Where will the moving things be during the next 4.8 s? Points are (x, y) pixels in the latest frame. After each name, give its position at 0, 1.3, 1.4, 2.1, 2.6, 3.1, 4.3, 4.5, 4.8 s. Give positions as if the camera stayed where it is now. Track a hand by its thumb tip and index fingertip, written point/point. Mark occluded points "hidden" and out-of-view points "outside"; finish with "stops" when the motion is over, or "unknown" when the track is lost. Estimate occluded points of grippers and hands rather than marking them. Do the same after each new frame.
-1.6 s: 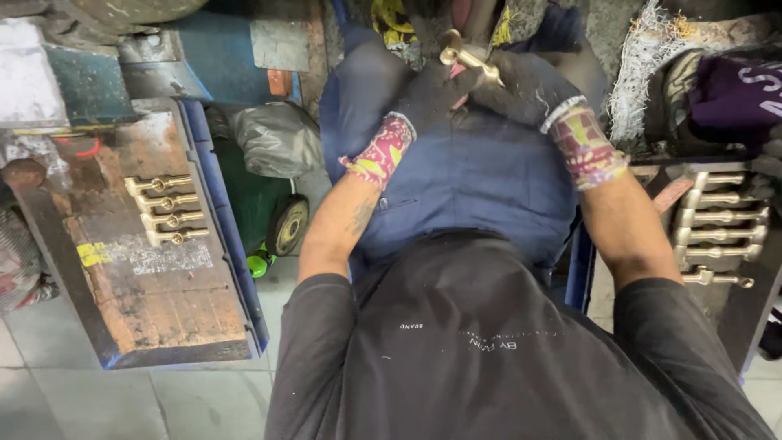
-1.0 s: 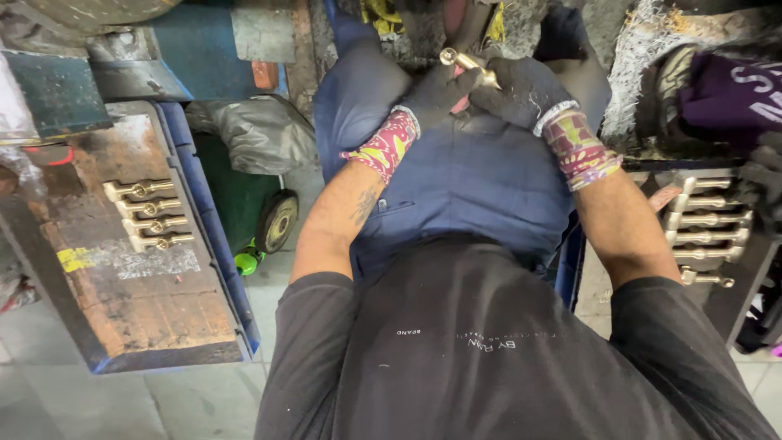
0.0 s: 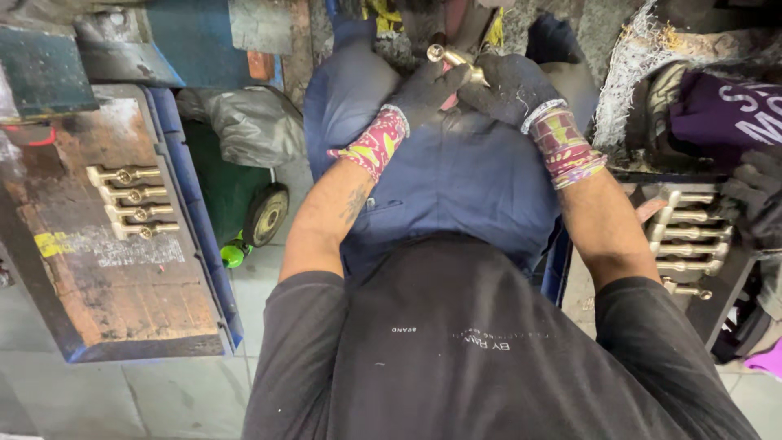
brass faucet fitting: (457, 61) (465, 64) (480, 105) (561, 228) (498, 128) (472, 94) (477, 119) (455, 89) (444, 87)
small pink rag: (448, 88) (452, 87) (453, 91) (464, 119) (475, 147) (471, 69) hidden hidden hidden
left hand: (469, 74)/(468, 83) (477, 93)/(474, 72) (484, 127)/(484, 91) (566, 257)/(577, 204) (497, 154)/(491, 133) (490, 84)/(478, 72) (464, 137)/(461, 99) (453, 116)/(445, 84) (438, 119)/(427, 89)
right hand: (464, 95)/(484, 75) (469, 100)/(485, 80) (483, 136)/(510, 108) (555, 236)/(589, 194) (488, 147)/(492, 108) (461, 100)/(452, 102) (462, 143)/(480, 113) (448, 106)/(449, 98) (436, 95)/(440, 93)

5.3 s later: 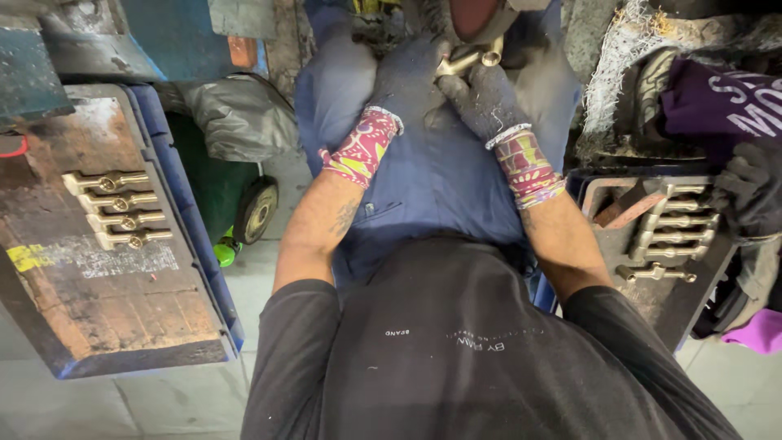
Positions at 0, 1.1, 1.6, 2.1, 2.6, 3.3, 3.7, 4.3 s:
brass faucet fitting: (455, 66) (443, 70) (428, 66) (486, 185) (481, 115) (457, 72) (441, 75) (520, 164)
small pink rag: hidden hidden hidden hidden (459, 126) hidden hidden (509, 163)
left hand: (439, 86)/(443, 56) (429, 97)/(431, 66) (418, 94)/(415, 65) (458, 212)/(478, 178) (456, 134)/(460, 117) (445, 98)/(441, 70) (429, 108)/(424, 75) (511, 157)/(535, 131)
right hand: (441, 81)/(447, 71) (433, 86)/(439, 82) (418, 83)/(427, 83) (485, 170)/(536, 170) (465, 139)/(468, 124) (449, 91)/(449, 85) (434, 91)/(435, 88) (500, 169)/(525, 153)

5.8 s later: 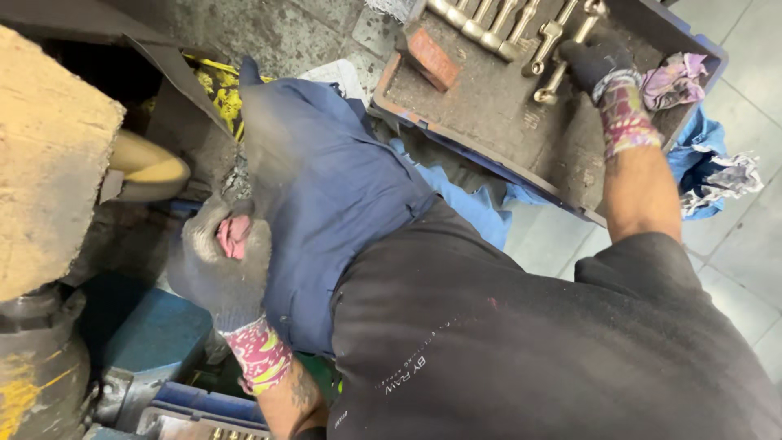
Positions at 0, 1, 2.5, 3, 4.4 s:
brass faucet fitting: (568, 54) (554, 64) (566, 55) (558, 47) hidden
brass faucet fitting: (551, 33) (533, 54) (541, 36) (541, 36) hidden
small pink rag: (233, 236) (224, 248) (226, 253) (230, 255) (263, 240)
left hand: (264, 225)/(226, 208) (254, 235)/(218, 222) (250, 241)/(215, 228) (252, 241)/(220, 225) (269, 251)/(243, 223)
right hand: (563, 52)/(572, 59) (534, 42)/(540, 32) (566, 44)/(588, 37) (551, 47)/(562, 49) (377, 115)/(382, 46)

